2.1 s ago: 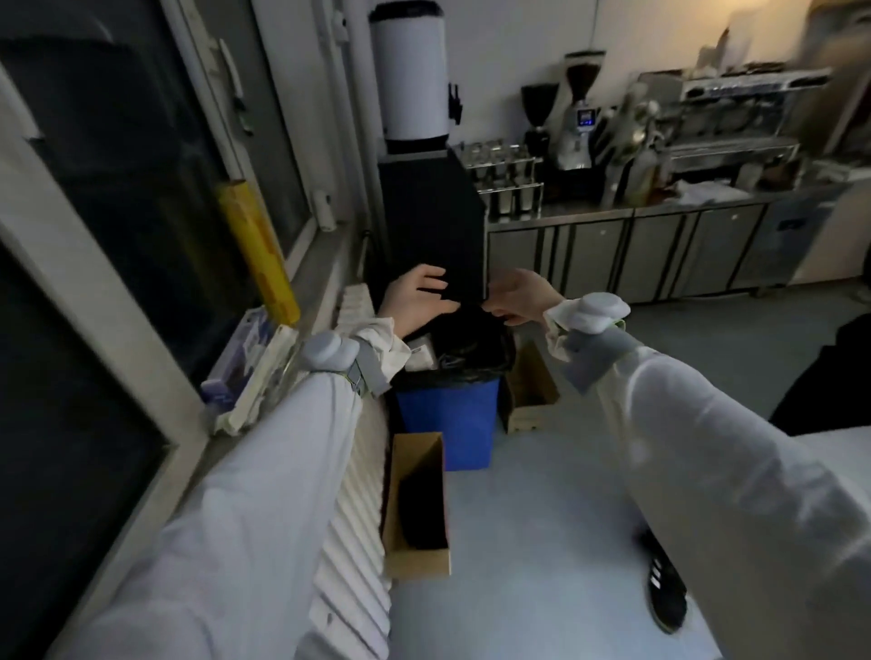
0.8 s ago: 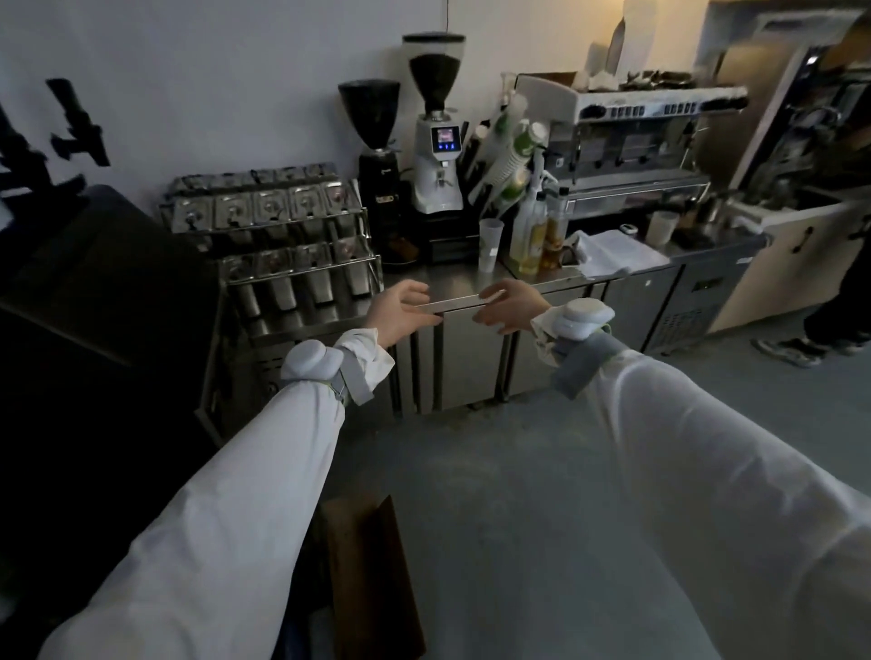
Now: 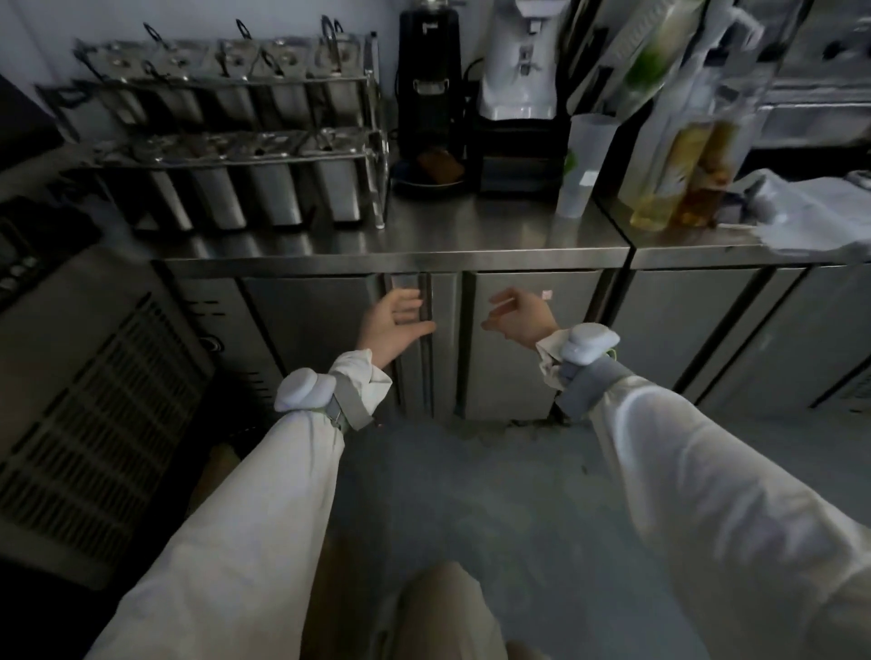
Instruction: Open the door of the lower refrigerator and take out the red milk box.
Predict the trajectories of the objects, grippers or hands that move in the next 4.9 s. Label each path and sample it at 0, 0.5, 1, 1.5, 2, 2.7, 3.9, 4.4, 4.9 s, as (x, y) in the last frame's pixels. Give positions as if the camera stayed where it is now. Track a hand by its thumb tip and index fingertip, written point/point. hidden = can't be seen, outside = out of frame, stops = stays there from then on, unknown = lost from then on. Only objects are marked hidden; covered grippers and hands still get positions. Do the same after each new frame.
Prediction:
stainless steel fridge door with small sticker: (512, 354) (512, 354) (511, 341) (516, 375) (540, 408) (636, 370) stops
red and white milk carton: hidden hidden hidden hidden hidden (520, 406) (506, 349) (507, 349) (509, 364)
left hand: (432, 329)/(419, 301) (425, 343)/(414, 320) (423, 335)/(415, 314) (439, 382)/(430, 347) (464, 420)/(447, 379) (495, 423)/(477, 388) (502, 364)/(487, 339) (504, 355)/(495, 331) (509, 371)/(496, 344)
right hand: (481, 326)/(491, 308) (453, 338)/(464, 323) (437, 330)/(450, 311) (451, 377)/(489, 334) (508, 376)/(505, 348) (508, 415)/(527, 389) (506, 364)/(513, 351) (509, 361)/(518, 344) (509, 377)/(522, 358)

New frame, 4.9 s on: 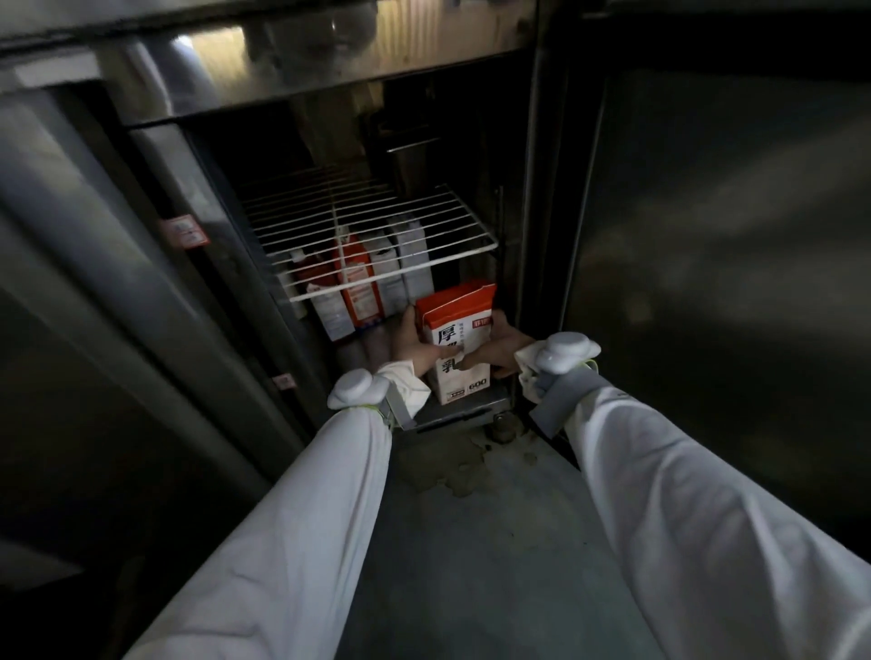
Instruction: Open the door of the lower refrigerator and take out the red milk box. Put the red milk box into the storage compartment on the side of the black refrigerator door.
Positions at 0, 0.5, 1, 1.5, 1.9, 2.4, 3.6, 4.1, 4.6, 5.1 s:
stainless steel fridge door with small sticker: (728, 286) (728, 286) (728, 286) (686, 357) (687, 375) (608, 440) (460, 287) stops
red and white milk carton: (459, 343) (459, 368) (504, 357) (707, 356) (859, 512) outside (317, 49) hidden hidden hidden
left hand: (461, 356)/(426, 313) (458, 378)/(406, 315) (491, 377)/(399, 270) (718, 396)/(532, 180) (863, 557)/(690, 230) unknown
right hand: (464, 368)/(480, 326) (478, 406)/(501, 315) (594, 438)/(602, 284) outside outside unknown

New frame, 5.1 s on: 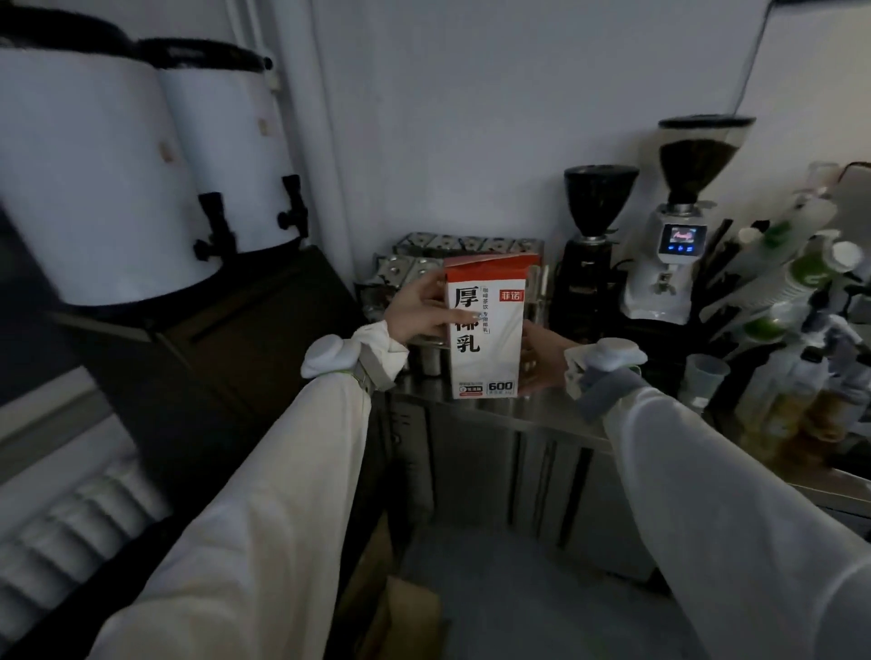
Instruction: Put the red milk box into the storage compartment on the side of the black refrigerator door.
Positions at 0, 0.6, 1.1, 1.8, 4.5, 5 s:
red and white milk carton: (486, 328) (208, 387) outside hidden hidden hidden
left hand: (471, 321)/(463, 279) (179, 387)/(159, 350) outside unknown
right hand: (512, 343)/(500, 342) (227, 375)/(236, 405) outside unknown

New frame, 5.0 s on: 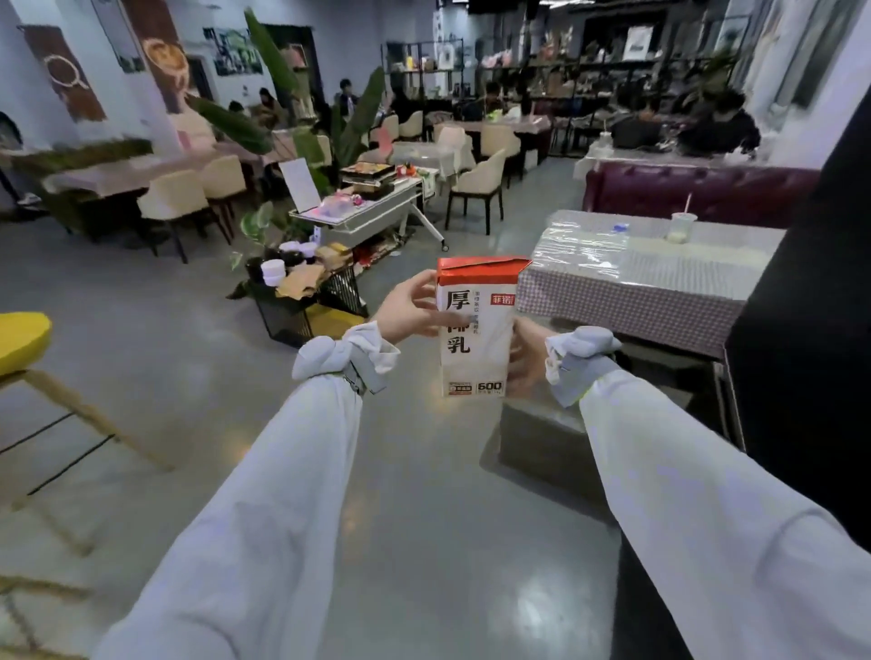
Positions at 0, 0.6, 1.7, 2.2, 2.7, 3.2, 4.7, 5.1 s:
red and white milk carton: (478, 327) (617, 245) (613, 291) (723, 278) (741, 250) (729, 331) (638, 271) (633, 221)
black fridge door with paper sign: outside outside outside outside outside outside (713, 157) (657, 113)
left hand: (469, 320)/(457, 286) (597, 235)/(617, 209) (594, 255)/(651, 241) (696, 236)/(756, 223) (738, 230)/(794, 217) (727, 313)/(770, 306) (641, 253)/(678, 244) (635, 201)/(675, 187)
right hand: (488, 328)/(505, 349) (628, 250)/(622, 280) (636, 288)/(608, 347) (764, 283)/(720, 343) (788, 339)/(743, 370) (726, 461)/(732, 492) (579, 384)/(584, 404) (620, 275)/(662, 309)

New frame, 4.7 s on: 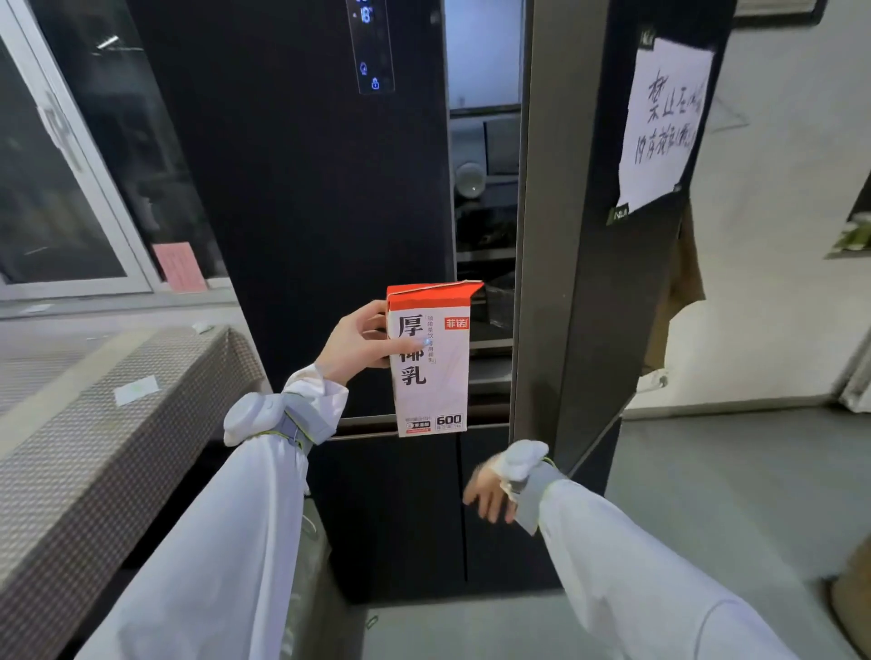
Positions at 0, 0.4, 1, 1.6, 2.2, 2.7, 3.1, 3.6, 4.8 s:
red and white milk carton: (431, 359) (456, 306) (547, 231) (622, 29) outside outside outside (771, 25) (674, 36)
black fridge door with paper sign: (626, 177) (694, 141) (787, 122) (852, 67) (852, 67) (852, 67) (852, 67) (852, 67) (844, 65)
left hand: (421, 345)/(409, 317) (441, 290)/(426, 261) (519, 216)/(500, 188) (601, 16)/(562, 21) outside outside outside (765, 24)/outside (609, 98)/(568, 87)
right hand: (470, 495)/(478, 498) (487, 354)/(483, 351) (604, 312)/(602, 311) (610, 114)/(636, 64) (634, 43)/outside (718, 60)/outside (718, 70)/outside (727, 81)/outside (674, 61)/outside

